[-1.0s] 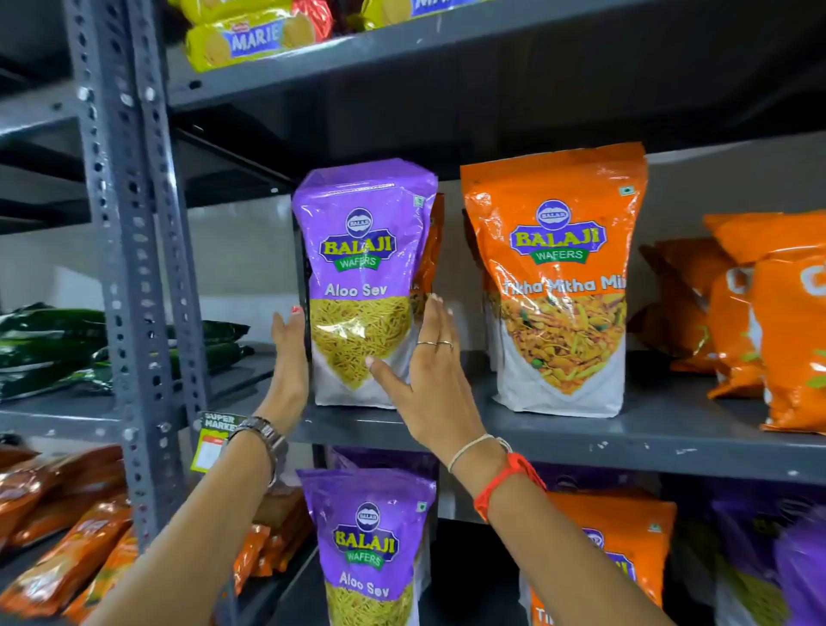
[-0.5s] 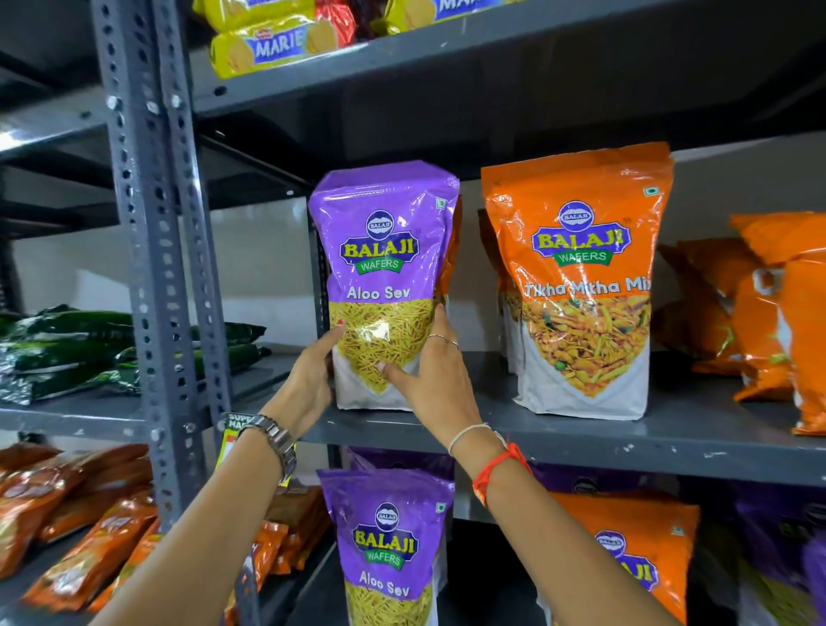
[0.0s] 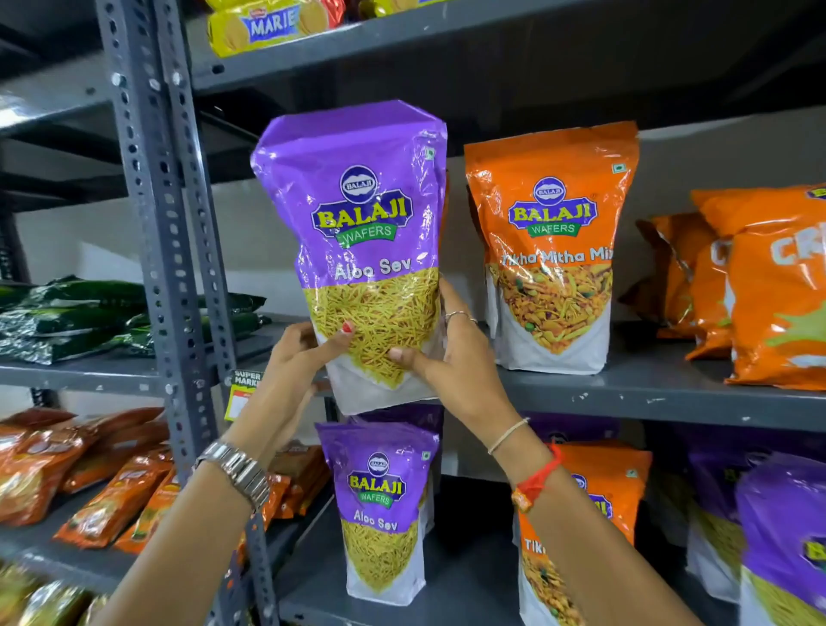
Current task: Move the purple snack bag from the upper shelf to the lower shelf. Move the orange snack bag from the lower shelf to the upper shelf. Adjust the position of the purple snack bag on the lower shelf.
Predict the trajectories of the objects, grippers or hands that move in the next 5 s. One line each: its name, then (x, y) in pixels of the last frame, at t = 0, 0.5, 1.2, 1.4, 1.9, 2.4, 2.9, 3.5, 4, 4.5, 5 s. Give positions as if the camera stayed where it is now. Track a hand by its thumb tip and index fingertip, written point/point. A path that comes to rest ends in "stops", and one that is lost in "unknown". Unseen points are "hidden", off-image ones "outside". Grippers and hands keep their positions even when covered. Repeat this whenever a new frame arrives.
purple Balaji Aloo Sev bag: (365, 258) (391, 410) (456, 538) (456, 522) stops
orange Balaji Tikha Mitha Mix bag: (587, 529) (587, 529) (587, 529) (587, 529) (587, 529) (583, 540) (544, 470) (425, 228) (377, 260) (380, 260) (384, 303)
left hand: (352, 330)/(345, 323) (406, 510)/(371, 459) (474, 617)/(425, 587) (475, 597)/(422, 575) (542, 606)/(506, 566) (560, 616)/(536, 575) (503, 561)/(488, 510) (391, 302)/(394, 286) (353, 314)/(350, 305) (351, 315)/(328, 299) (405, 514)/(391, 498)
right hand: (384, 351)/(425, 277) (437, 509)/(463, 423) (492, 617)/(487, 547) (492, 606)/(489, 551) (585, 606)/(639, 572) outside/(618, 609) (553, 589)/(589, 551) (426, 311)/(468, 315) (372, 312)/(407, 313) (395, 317)/(424, 288) (500, 517)/(489, 499)

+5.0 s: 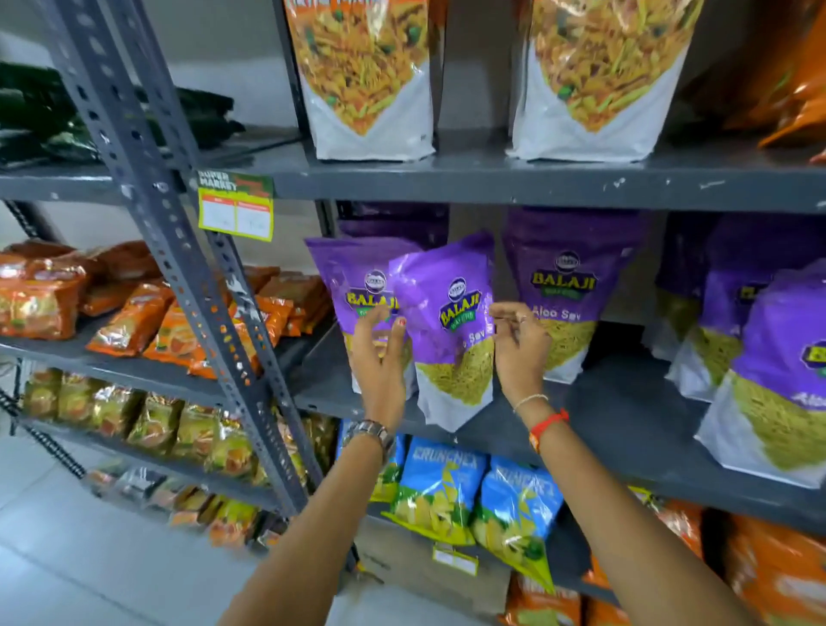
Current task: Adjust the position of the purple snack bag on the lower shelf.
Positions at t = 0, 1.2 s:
purple Balaji Aloo Sev bag: (450, 329) (570, 327)
left hand: (400, 320)/(387, 307) (528, 344)/(532, 352)
right hand: (498, 326)/(488, 310) (573, 357)/(589, 373)

